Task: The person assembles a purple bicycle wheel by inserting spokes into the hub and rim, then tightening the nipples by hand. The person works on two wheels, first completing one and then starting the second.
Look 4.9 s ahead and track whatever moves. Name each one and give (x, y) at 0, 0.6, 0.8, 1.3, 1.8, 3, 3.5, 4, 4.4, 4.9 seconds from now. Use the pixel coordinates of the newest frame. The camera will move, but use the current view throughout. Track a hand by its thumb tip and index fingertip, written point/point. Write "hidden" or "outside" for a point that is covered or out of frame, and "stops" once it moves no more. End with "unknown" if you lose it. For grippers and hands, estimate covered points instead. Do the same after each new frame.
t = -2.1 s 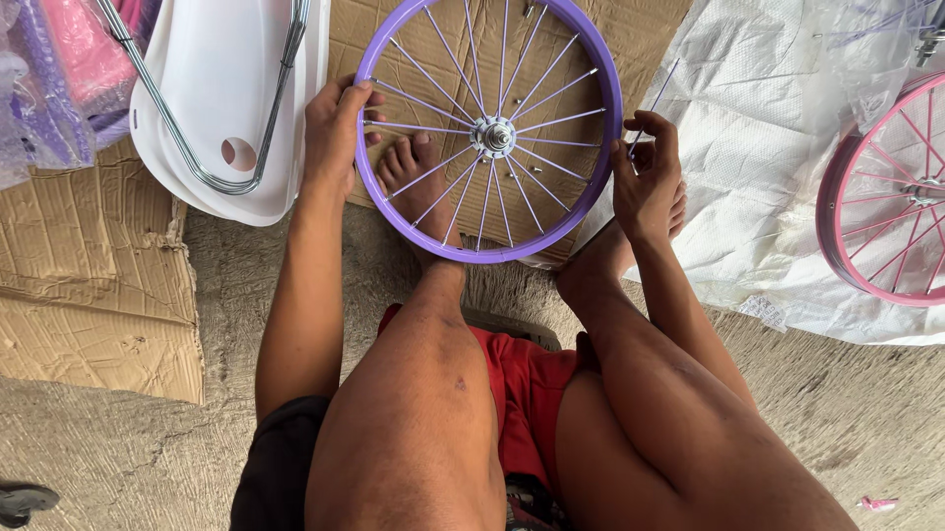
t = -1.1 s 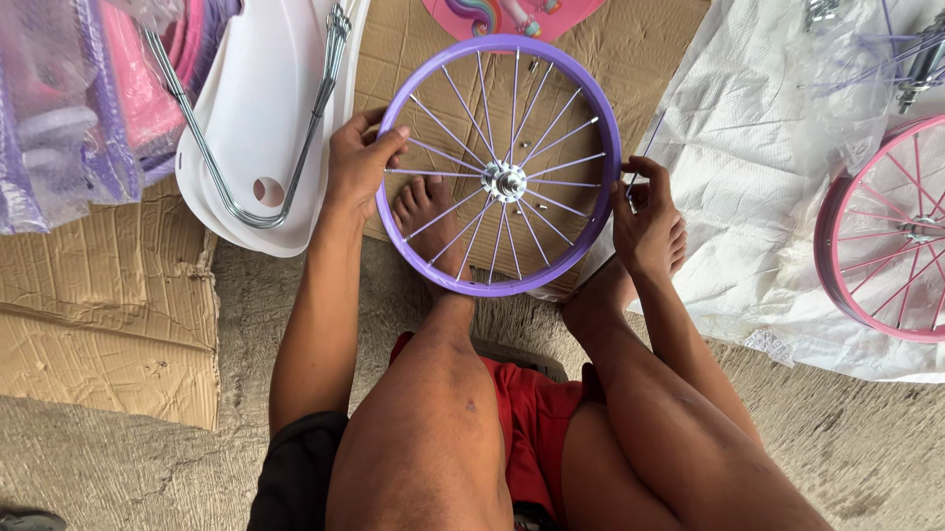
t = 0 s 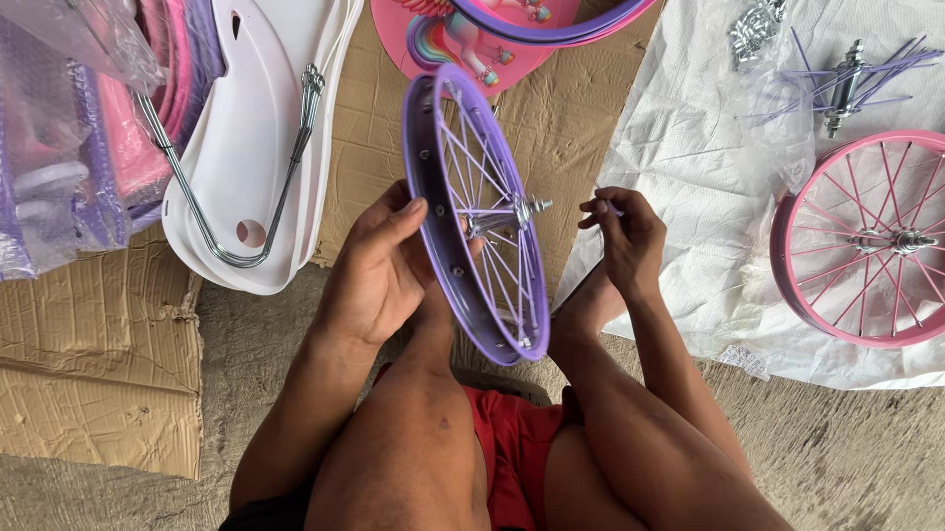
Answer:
purple spoked bicycle wheel: (480, 215) (525, 215) (548, 177) (533, 138) (528, 155) (615, 200) (648, 212) (590, 226) (604, 228) (557, 239)
single purple spoke: (608, 211) (810, 239) (822, 249) (579, 188) (587, 188) (623, 213) (653, 229) (624, 230) (642, 234) (676, 251)
left hand: (414, 206)/(436, 186) (497, 221)/(447, 160) (515, 226)/(486, 153) (486, 206)/(481, 145) (497, 222)/(497, 168) (551, 217)/(556, 184) (609, 256)/(607, 189) (580, 254)/(574, 216) (586, 255)/(574, 217) (555, 277)/(560, 221)
right hand: (602, 206)/(597, 194) (801, 230)/(793, 225) (858, 265)/(849, 259) (585, 194)/(587, 186) (586, 193)/(586, 186) (634, 201)/(638, 201) (677, 229)/(672, 224) (640, 234)/(635, 227) (649, 235)/(647, 230) (800, 277)/(796, 279)

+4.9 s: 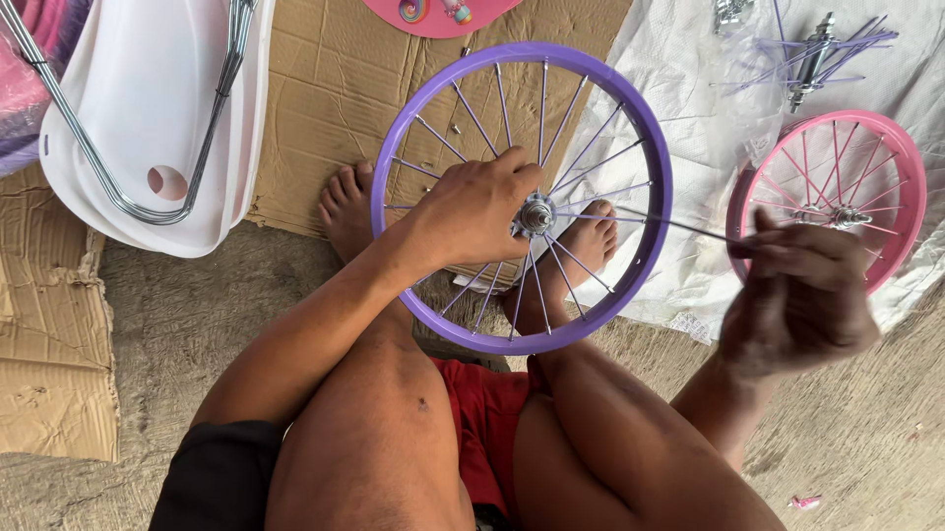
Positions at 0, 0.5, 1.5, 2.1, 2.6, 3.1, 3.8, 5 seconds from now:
purple spoked bicycle wheel: (526, 204) (518, 212) (516, 203) (506, 192) (502, 191) (499, 171) (491, 158) (380, 130)
single purple spoke: (650, 221) (590, 240) hidden (554, 248) (555, 252) (546, 222) (522, 199) hidden
left hand: (521, 243)/(529, 184) (516, 257)/(521, 194) (509, 248)/(514, 187) (481, 220)/(479, 176) (477, 213)/(471, 178) (463, 200)/(461, 155) (529, 206)/(539, 201) (374, 160)/(401, 105)
right hand: (768, 252)/(764, 253) (638, 245)/(640, 244) (686, 202)/(703, 194) (551, 250)/(533, 238) (559, 267)/(548, 252) (587, 242)/(566, 226) (592, 229)/(571, 206) (518, 154)/(520, 119)

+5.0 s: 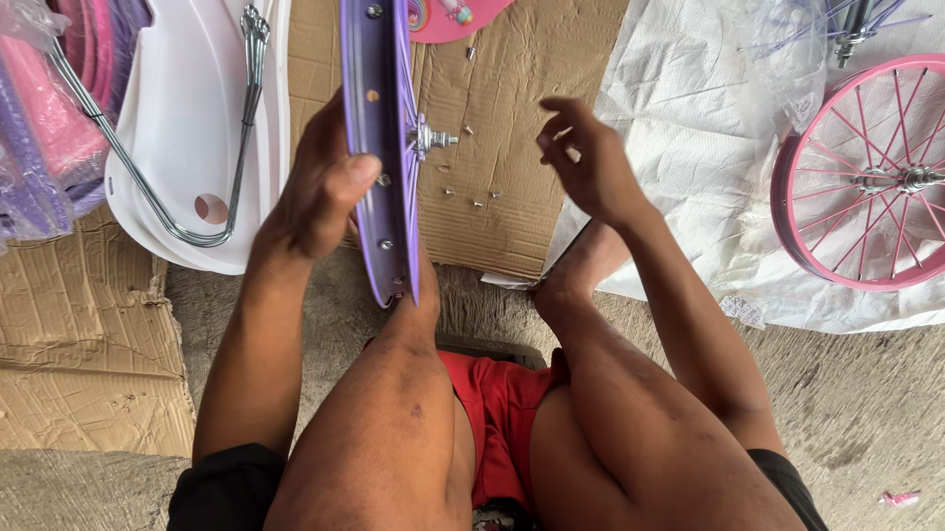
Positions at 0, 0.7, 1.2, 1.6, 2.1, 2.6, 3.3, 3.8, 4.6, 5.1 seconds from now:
purple spoked bicycle wheel: (388, 140) (456, 130) (487, 142) (496, 148) (509, 150) stops
small silver spoke nipple: hidden hidden (586, 158) (593, 165) (622, 173) (626, 172) (641, 170) (639, 171) (634, 172) hidden
left hand: (383, 170)/(409, 113) (511, 207)/(515, 137) (570, 231)/(551, 171) (593, 235)/(564, 185) (629, 243)/(590, 183) (640, 245)/(590, 182) (625, 192)/(618, 158) (628, 166)/(628, 159) (624, 187)/(629, 158) (621, 186)/(627, 166)
right hand: (538, 146)/(538, 111) (523, 200)/(523, 183) (589, 174)/(594, 156) (603, 188)/(606, 162) (621, 190)/(629, 169) (631, 184)/(640, 162) (638, 182)/(646, 160) (636, 188)/(650, 157) stops

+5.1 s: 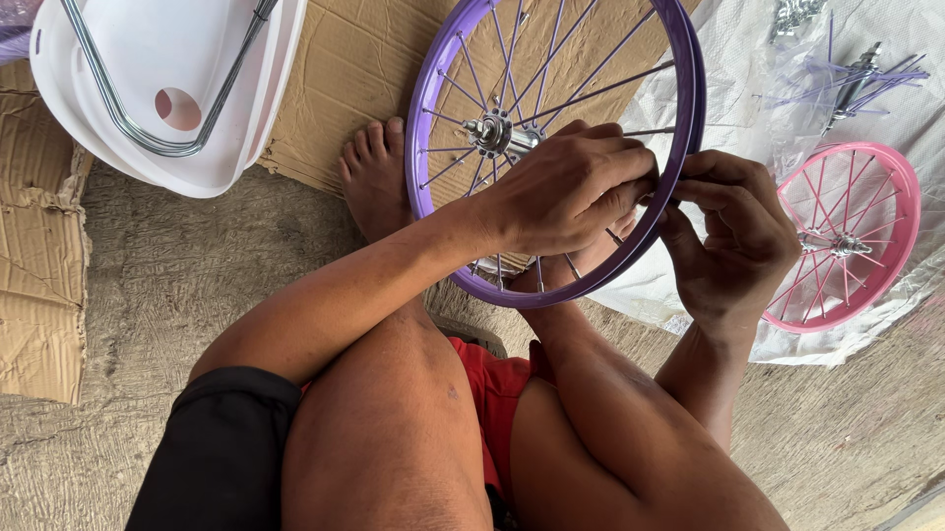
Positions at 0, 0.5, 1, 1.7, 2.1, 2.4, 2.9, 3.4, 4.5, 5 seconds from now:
purple spoked bicycle wheel: (540, 136) (540, 137) (538, 139) (540, 138) (541, 137) (541, 137) (569, 134) (558, 151) (801, 198) (806, 190)
left hand: (636, 198)/(645, 181) (640, 195)/(642, 189) (637, 192)/(636, 190) (642, 204)/(642, 190) (643, 209)/(627, 209) (622, 209)/(628, 220) (490, 84)/(495, 81) (564, 179)/(558, 156) (428, 185)/(430, 164) (445, 162)/(441, 139)
right hand: (647, 209)/(670, 182) (645, 210)/(668, 184) (641, 215)/(667, 185) (648, 218)/(671, 191) (649, 216)/(672, 191) (650, 217)/(672, 191) (707, 184)/(711, 172) (659, 199)/(674, 183) (787, 302)/(744, 264) (665, 203)/(671, 186)

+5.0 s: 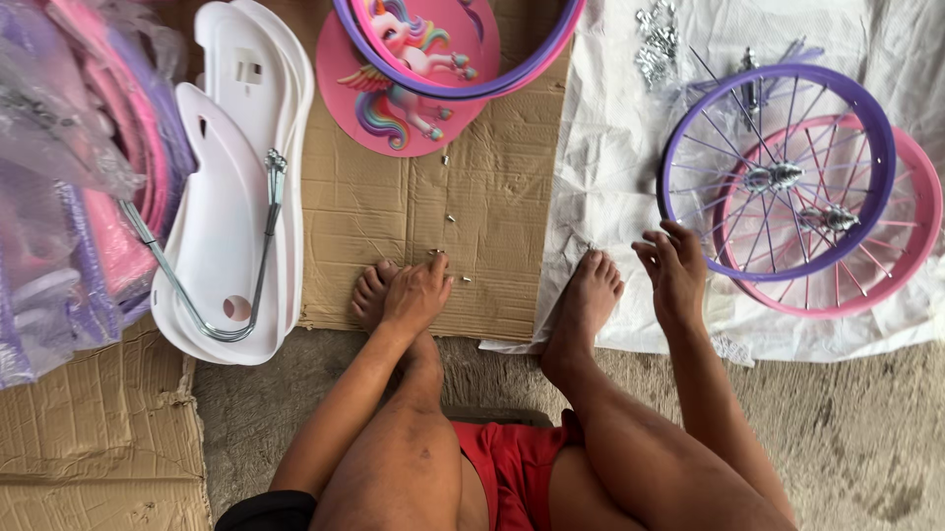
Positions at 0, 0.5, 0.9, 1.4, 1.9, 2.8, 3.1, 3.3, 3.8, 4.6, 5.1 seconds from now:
purple spoked bicycle wheel: (777, 174) (777, 174) (777, 174) (777, 174) (768, 174) (807, 249) (766, 251) stops
bare purple wheel rim: (458, 18) (458, 18) (465, 17) (415, 195) (362, 152) (343, 192) (353, 186) (352, 192) (358, 184) (363, 182) (372, 177)
silver hub with loose purple spokes: (750, 89) (750, 89) (750, 89) (750, 89) (750, 89) (750, 89) (750, 89) (750, 89) (750, 80) (751, 78) (690, 106)
left hand: (455, 275)/(446, 259) (450, 278)/(441, 270) (451, 287)/(442, 278) (264, 254)/(333, 210) (254, 192)/(308, 183) (249, 208)/(301, 209) (265, 197)/(312, 201) (260, 213)/(309, 216) (272, 198)/(318, 211) (280, 198)/(328, 204) (298, 194)/(342, 200)
right hand: (661, 235)/(663, 219) (562, 114)/(575, 69) (496, 109)/(503, 95) (443, 327)/(455, 303) (619, 164)/(663, 124) (671, 337)/(672, 314) (747, 125)/(763, 116) (734, 121)/(761, 82) (714, 140)/(719, 87) (707, 133)/(719, 115) (654, 158)/(666, 146)

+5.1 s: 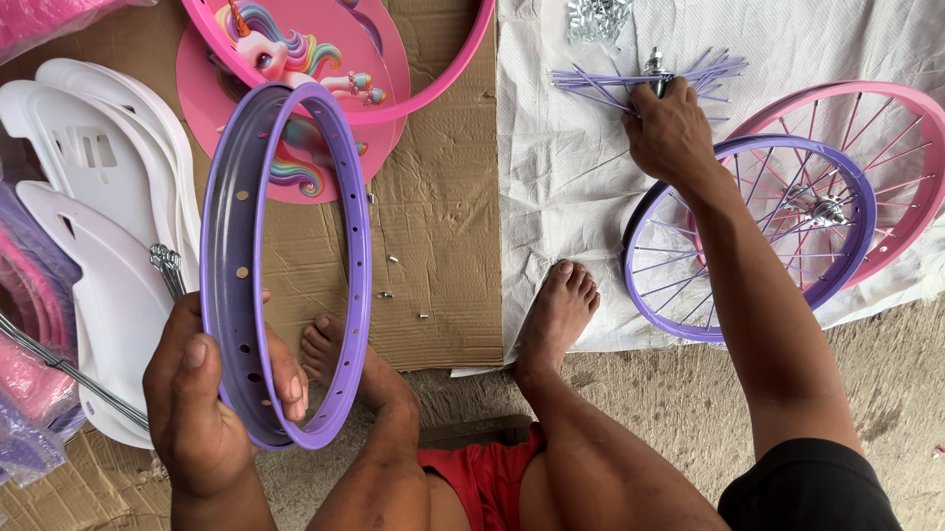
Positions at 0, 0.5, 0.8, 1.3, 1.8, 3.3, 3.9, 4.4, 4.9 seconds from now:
bare purple wheel rim: (285, 265) (302, 271) (306, 281) (319, 290) (328, 295) (313, 306) (315, 313) (323, 310) (325, 311)
silver hub with loose purple spokes: (656, 86) (579, 183) (562, 209) (518, 250) (520, 255) (502, 292) (496, 262) stops
left hand: (191, 335)/(257, 298) (230, 342)/(290, 304) (248, 352)/(299, 324) (266, 342)/(312, 317) (283, 355)/(335, 322) (262, 380)/(325, 325) (269, 389)/(340, 337) (283, 388)/(350, 331) (282, 384)/(347, 335)
right hand: (625, 119)/(638, 101) (564, 211)/(577, 201) (542, 226)/(553, 209) (518, 260)/(514, 242) (515, 276)/(524, 245) (521, 298)/(526, 290) (485, 220)/(488, 242) (516, 224)/(499, 229) (509, 246)/(505, 237)

